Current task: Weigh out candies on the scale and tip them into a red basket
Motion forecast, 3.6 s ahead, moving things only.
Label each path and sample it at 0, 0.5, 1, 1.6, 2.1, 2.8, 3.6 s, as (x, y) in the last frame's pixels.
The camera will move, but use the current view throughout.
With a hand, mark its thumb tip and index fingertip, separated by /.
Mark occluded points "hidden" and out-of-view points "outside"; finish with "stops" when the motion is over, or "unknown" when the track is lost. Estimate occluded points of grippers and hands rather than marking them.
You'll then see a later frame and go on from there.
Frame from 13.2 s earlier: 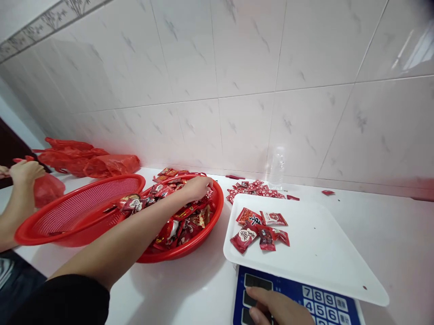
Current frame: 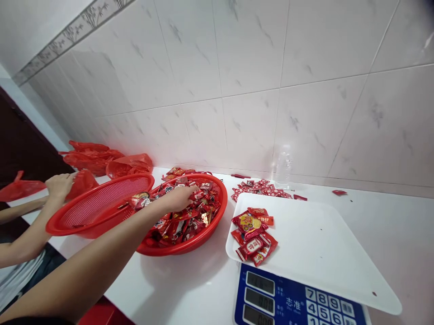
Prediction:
bunch of red and yellow wrapped candies: (254, 236) (254, 236) (254, 236) (254, 236) (245, 225) (255, 223) (261, 216)
small red candy packet: (183, 183) (219, 236) (223, 251) (224, 253) (224, 253) (228, 257) (229, 259)
left hand: (191, 201)/(199, 189) (216, 221)/(224, 217) (220, 239)/(226, 236) (220, 246)/(228, 243) (220, 246)/(228, 244) (225, 249)/(233, 248) (227, 252)/(235, 253)

